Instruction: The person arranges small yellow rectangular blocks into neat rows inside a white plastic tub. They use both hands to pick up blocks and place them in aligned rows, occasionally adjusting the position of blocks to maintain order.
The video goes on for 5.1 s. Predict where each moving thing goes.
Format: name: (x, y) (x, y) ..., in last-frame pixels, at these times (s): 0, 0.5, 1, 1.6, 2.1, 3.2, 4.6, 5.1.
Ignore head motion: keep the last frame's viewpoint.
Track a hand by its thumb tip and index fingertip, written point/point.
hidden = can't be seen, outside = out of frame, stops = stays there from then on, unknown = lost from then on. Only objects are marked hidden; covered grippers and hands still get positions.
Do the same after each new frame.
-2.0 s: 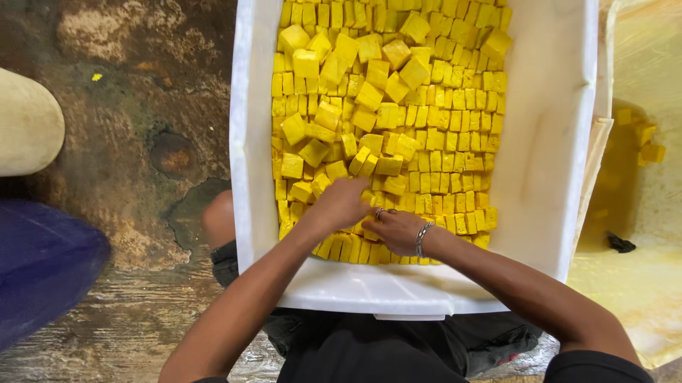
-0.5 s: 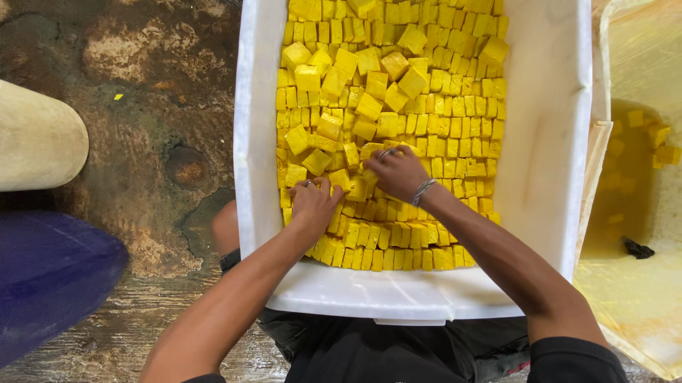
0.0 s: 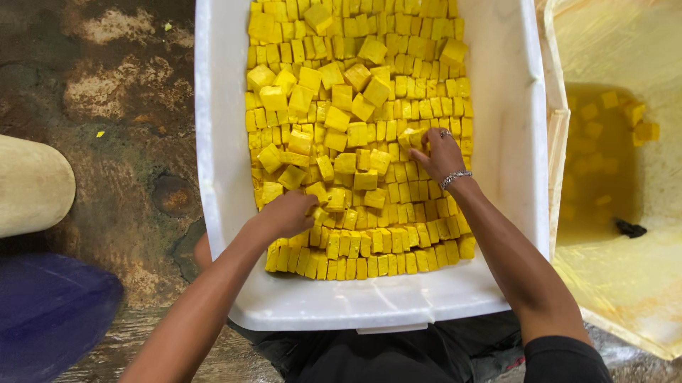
yellow block: (413, 138) (454, 149) (416, 140) (434, 141) (390, 113) (328, 121) (306, 135) (291, 148)
yellow block: (317, 193) (412, 114) (333, 124) (328, 117) (286, 84) (275, 79) hidden hidden
left hand: (310, 221)/(314, 207) (418, 109)/(403, 106) (320, 122)/(318, 131) (316, 115)/(317, 108) (287, 84)/(282, 77) (286, 81)/(280, 64) (269, 110)/(266, 108) (250, 100)/(251, 96)
right hand: (410, 150)/(426, 140) (444, 153)/(461, 142) (398, 147)/(411, 130) (422, 147)/(440, 131) (383, 128)/(396, 104) (329, 142)/(335, 100) (304, 144)/(314, 126) (287, 157)/(292, 134)

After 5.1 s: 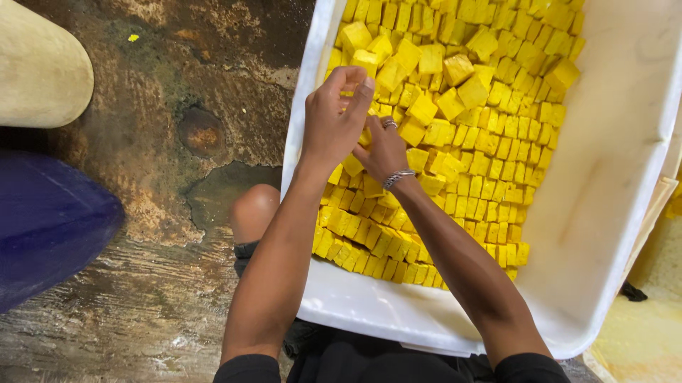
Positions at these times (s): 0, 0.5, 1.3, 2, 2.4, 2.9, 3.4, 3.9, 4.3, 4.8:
yellow block: (365, 136) (355, 155) hidden hidden hidden hidden hidden hidden hidden hidden
yellow block: hidden hidden hidden (331, 173) (331, 173) (331, 173) (331, 173) (331, 173) (326, 165) (484, 201)
yellow block: (353, 165) (353, 165) (353, 165) (353, 165) (353, 165) (355, 161) (357, 157) (344, 160) (333, 161) (498, 208)
left hand: (369, 79)/(362, 72) (357, 77)/(355, 67) (376, 108)/(374, 96) (335, 229)/(334, 225) (350, 241)/(335, 230) (370, 161)/(362, 148) (356, 79)/(356, 75) (359, 75)/(359, 71) (352, 75)/(355, 71) (395, 127)/(397, 120)
right hand: (354, 143)/(367, 119) (355, 172)/(353, 141) (311, 221)/(314, 213) (396, 204)/(390, 192) (384, 167)/(400, 160) (373, 193)/(365, 172) (360, 170)/(369, 149) (343, 178)/(345, 150) (330, 184)/(328, 151) (498, 234)/(496, 198)

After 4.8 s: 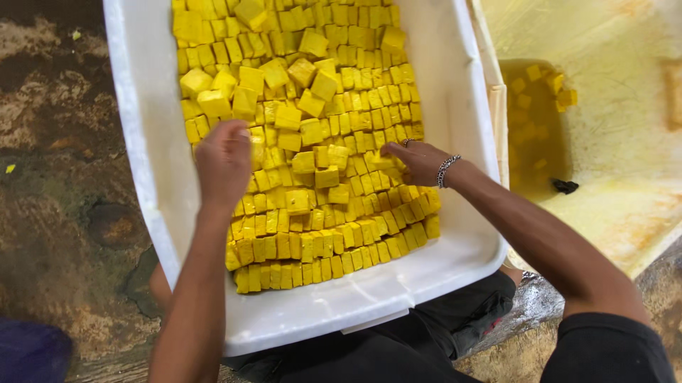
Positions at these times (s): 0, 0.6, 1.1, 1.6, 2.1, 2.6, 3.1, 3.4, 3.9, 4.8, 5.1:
yellow block: (375, 161) (401, 178) (404, 175) (400, 178) hidden hidden hidden hidden hidden hidden hidden
yellow block: (386, 161) (406, 175) (412, 173) (405, 176) (403, 177) (401, 177) (404, 176) (398, 178) (401, 178) (402, 182) (404, 183)
left hand: (243, 131)/(244, 125) (409, 183)/(406, 173) (411, 194)/(404, 185) (411, 191)/(399, 179) (408, 198)/(395, 184) (406, 192)/(394, 180) (408, 187)/(404, 176) (401, 187)/(397, 178) (409, 190)/(400, 175) (410, 190)/(402, 177) (414, 190)/(407, 175)
right hand: (402, 183)/(385, 153) (421, 183)/(400, 169) (419, 178)/(400, 163) (412, 186)/(407, 177) (407, 192)/(407, 182) (406, 183)/(398, 173) (414, 191)/(416, 182) (405, 188)/(402, 171) (415, 190)/(404, 175) (413, 185)/(414, 181) (418, 190)/(419, 188)

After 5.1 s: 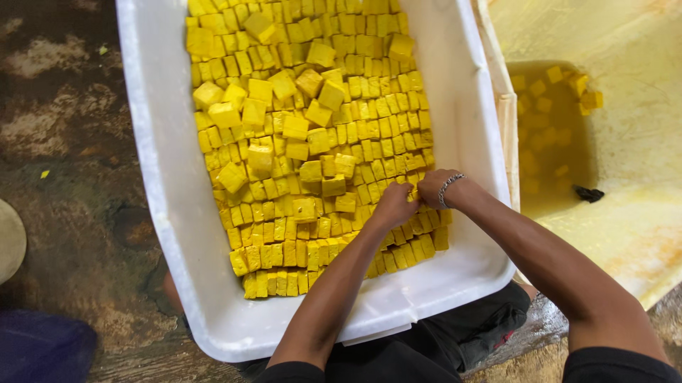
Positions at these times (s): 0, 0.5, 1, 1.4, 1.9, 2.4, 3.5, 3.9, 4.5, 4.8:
yellow block: (334, 186) (334, 186) (334, 186) (334, 186) (334, 186) (332, 172) (346, 151) (430, 134) (442, 146) (381, 166)
yellow block: (344, 165) (345, 158) (345, 150) (349, 145) (313, 140) (317, 164) (346, 140) (456, 110) (465, 123) (377, 156)
left hand: (424, 200)/(417, 184) (415, 206)/(410, 194) (305, 215)/(308, 201) (312, 197)/(300, 183) (261, 135)/(239, 125) (274, 138)/(258, 125) (311, 137)/(334, 139) (392, 178)/(381, 186) (420, 204)/(407, 190) (437, 212)/(419, 196)
right hand: (430, 199)/(431, 197) (329, 180)/(323, 159) (348, 163)/(343, 144) (348, 161)/(349, 141) (321, 153)/(304, 133) (343, 187)/(329, 164) (340, 169)/(358, 129) (424, 149)/(461, 101) (435, 158)/(469, 113) (395, 192)/(379, 156)

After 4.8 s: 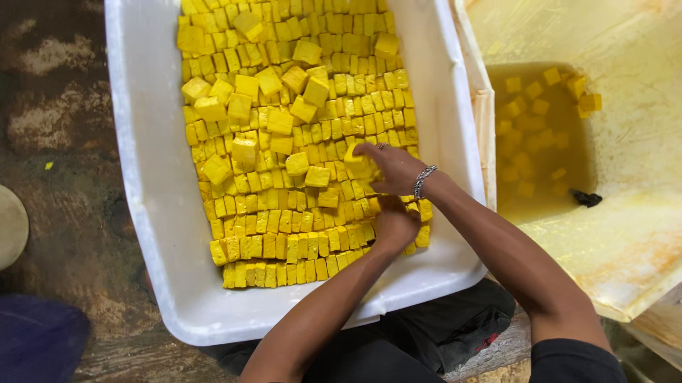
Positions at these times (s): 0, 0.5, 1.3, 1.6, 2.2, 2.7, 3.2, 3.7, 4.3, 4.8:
yellow block: (328, 197) (328, 197) (328, 197) (326, 195) (330, 192) (320, 178) (302, 160) (293, 102) (279, 88) (317, 191)
yellow block: (360, 162) (358, 205) hidden hidden hidden hidden hidden hidden hidden hidden
yellow block: (318, 177) (318, 177) (318, 177) (318, 177) (318, 177) (316, 176) (301, 162) (292, 106) (279, 89) (314, 190)
yellow block: (297, 164) (297, 164) (297, 164) (297, 164) (297, 164) (297, 164) (295, 160) (283, 110) (272, 91) (308, 188)
left hand: (419, 210)/(402, 193) (417, 250)/(412, 232) (381, 211)/(374, 199) (276, 159)/(276, 157) (193, 106)/(196, 100) (193, 105)/(194, 98) (189, 104)/(191, 97) (181, 99)/(185, 93) (183, 96)/(186, 90) (252, 126)/(253, 117)
right hand: (374, 188)/(358, 152) (367, 208)/(353, 208) (392, 196)/(392, 191) (330, 199)/(329, 187) (326, 196)/(326, 185) (329, 188)/(322, 176) (312, 173)/(301, 159) (296, 127)/(295, 100) (284, 111)/(279, 74) (330, 203)/(310, 177)

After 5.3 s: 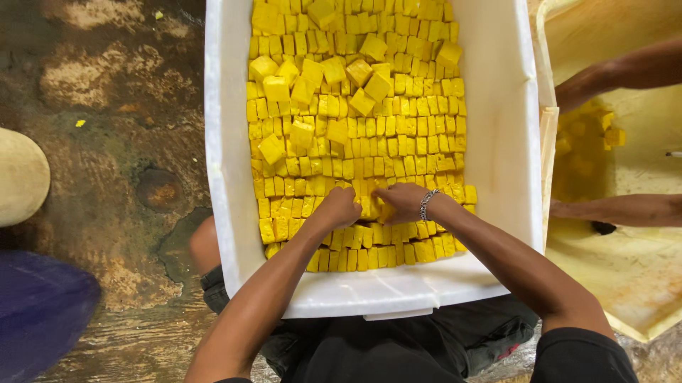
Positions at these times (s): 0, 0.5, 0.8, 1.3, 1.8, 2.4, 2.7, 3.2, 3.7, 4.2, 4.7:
yellow block: (302, 134) (302, 134) (302, 134) (302, 134) (302, 134) (302, 134) (302, 134) (302, 134) (296, 131) (321, 159) (328, 201)
yellow block: (362, 102) (362, 102) (362, 102) (362, 102) (362, 100) (360, 100) (341, 130) (338, 132) (307, 129) (327, 157) (333, 201)
left hand: (357, 204)/(352, 197) (373, 219)/(368, 200) (380, 218)/(373, 204) (384, 218)/(375, 214) (296, 88)/(292, 79) (292, 80)/(292, 75) (264, 67)/(272, 68) (256, 63)/(266, 65) (257, 65)/(266, 65) (270, 68)/(277, 67) (318, 207)/(319, 200)
right hand: (387, 218)/(374, 192) (388, 221)/(379, 196) (386, 214)/(380, 202) (381, 145)/(384, 142) (366, 105)/(375, 99) (355, 108)/(363, 87) (345, 144)/(345, 122) (343, 145)/(342, 124) (307, 153)/(296, 129) (327, 178)/(320, 143) (347, 221)/(328, 209)

